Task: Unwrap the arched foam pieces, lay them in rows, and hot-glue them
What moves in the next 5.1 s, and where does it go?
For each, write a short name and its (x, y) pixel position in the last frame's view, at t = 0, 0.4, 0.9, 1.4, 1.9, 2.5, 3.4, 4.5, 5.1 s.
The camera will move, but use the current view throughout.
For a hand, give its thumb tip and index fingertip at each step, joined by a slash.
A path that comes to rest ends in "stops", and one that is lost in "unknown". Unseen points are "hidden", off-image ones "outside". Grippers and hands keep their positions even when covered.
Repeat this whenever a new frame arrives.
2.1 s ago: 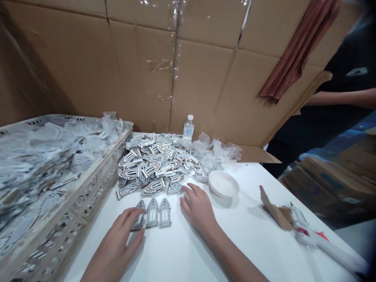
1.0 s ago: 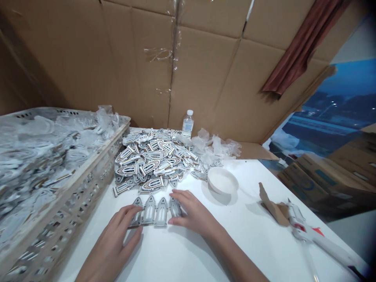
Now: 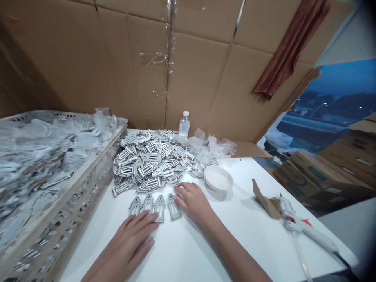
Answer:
gray arched foam piece: hidden hidden hidden hidden (188, 177) (168, 219) (185, 203) (174, 213) (174, 213)
gray arched foam piece: hidden hidden hidden hidden hidden hidden (142, 212) (202, 197) (193, 200)
gray arched foam piece: hidden hidden hidden hidden hidden hidden (149, 230) (153, 245) (155, 248)
left hand: (150, 242)/(161, 225) (151, 243)/(161, 226) (151, 240)/(161, 228) (151, 240)/(161, 228) (150, 239)/(161, 225) (168, 223)/(168, 202) (148, 212)/(147, 209) (161, 217)/(163, 210) (162, 221)/(166, 214)
right hand: (175, 196)/(173, 190) (181, 190)/(183, 178) (174, 185)/(173, 176) (172, 181)/(172, 174) (182, 180)/(179, 176) (173, 223)/(165, 210) (189, 200)/(178, 190) (195, 183)/(192, 185) (187, 187)/(189, 187)

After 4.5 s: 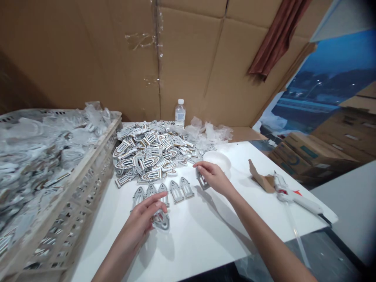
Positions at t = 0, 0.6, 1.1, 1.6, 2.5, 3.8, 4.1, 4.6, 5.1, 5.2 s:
gray arched foam piece: (203, 179) (194, 184) (189, 191) stops
gray arched foam piece: (160, 220) (163, 223) (165, 222) (183, 195) (201, 188) stops
gray arched foam piece: hidden hidden hidden hidden hidden hidden (190, 174) (213, 191) (212, 189) (211, 188)
left hand: (165, 199)/(167, 194) (167, 203)/(170, 197) (167, 204)/(170, 198) (164, 203)/(168, 187) (165, 202)/(170, 194) (165, 204)/(172, 199) (166, 204)/(172, 200) (166, 205)/(172, 202) stops
right hand: (195, 167)/(192, 170) (187, 173)/(189, 173) (184, 178)/(183, 181) (185, 194)/(185, 187) (196, 182)/(197, 179) (167, 169)/(167, 161) (193, 171)/(195, 176) (218, 190)/(221, 196) (218, 186)/(220, 190) (218, 187)/(221, 190)

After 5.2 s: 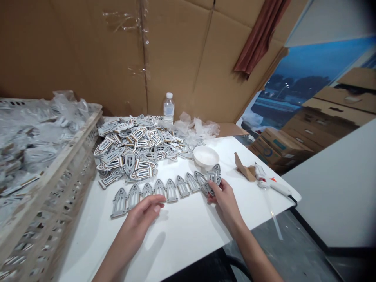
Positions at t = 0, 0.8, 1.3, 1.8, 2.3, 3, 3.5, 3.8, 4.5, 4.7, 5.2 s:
gray arched foam piece: hidden (220, 193) (210, 189) (210, 188) (208, 194) (178, 219) (115, 238) (106, 237) stops
gray arched foam piece: hidden (225, 187) (216, 184) (218, 182) (219, 186) (201, 211) (133, 240) (128, 234) stops
gray arched foam piece: hidden hidden hidden hidden hidden hidden hidden hidden (149, 175) (147, 175) (148, 231)
left hand: (160, 203)/(166, 200) (160, 203)/(166, 202) (160, 204)/(166, 203) (161, 204)/(166, 203) (180, 216)/(184, 212) (193, 252)/(190, 228) (123, 275)/(119, 245) (114, 275)/(113, 246) (114, 278)/(116, 251) stops
right hand: (209, 179)/(211, 182) (219, 183)/(218, 184) (209, 176)/(208, 179) (216, 180)/(215, 177) (216, 185)/(215, 182) (201, 200)/(203, 192) (133, 226)/(133, 214) (131, 221)/(130, 217) (148, 179)/(145, 171) (148, 175)/(145, 173) (154, 226)/(155, 214)

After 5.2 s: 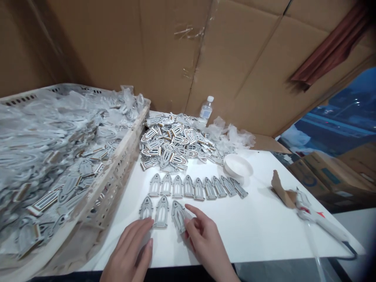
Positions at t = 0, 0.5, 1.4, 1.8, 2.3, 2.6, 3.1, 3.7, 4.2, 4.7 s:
gray arched foam piece: hidden hidden (191, 170) (190, 215) (189, 211) stops
bunch of arched foam pieces: hidden hidden hidden hidden hidden hidden (173, 152) (181, 145) (182, 215) (198, 231)
left hand: (151, 243)/(154, 223) (150, 244)/(154, 223) (151, 243)/(154, 225) (152, 244)/(154, 224) (154, 245)/(159, 226) (154, 244)/(157, 225) (155, 242)/(157, 226) (152, 244)/(155, 227) (187, 214)/(178, 201) (194, 221)/(187, 212)
right hand: (185, 215)/(183, 205) (180, 218)/(180, 203) (190, 171)/(185, 172) (199, 211)/(193, 216) (193, 194)/(184, 190) (167, 161)/(170, 144) (167, 153)/(167, 147) (173, 144)/(177, 140) (179, 217)/(179, 207) (208, 219)/(202, 216)

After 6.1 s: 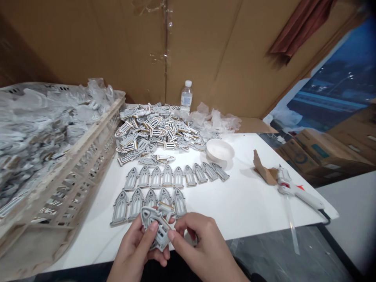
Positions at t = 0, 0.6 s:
bunch of arched foam pieces: (157, 225) (164, 219)
left hand: (162, 221)/(164, 219) (163, 214)/(162, 202)
right hand: (171, 233)/(175, 239) (209, 201)/(217, 218)

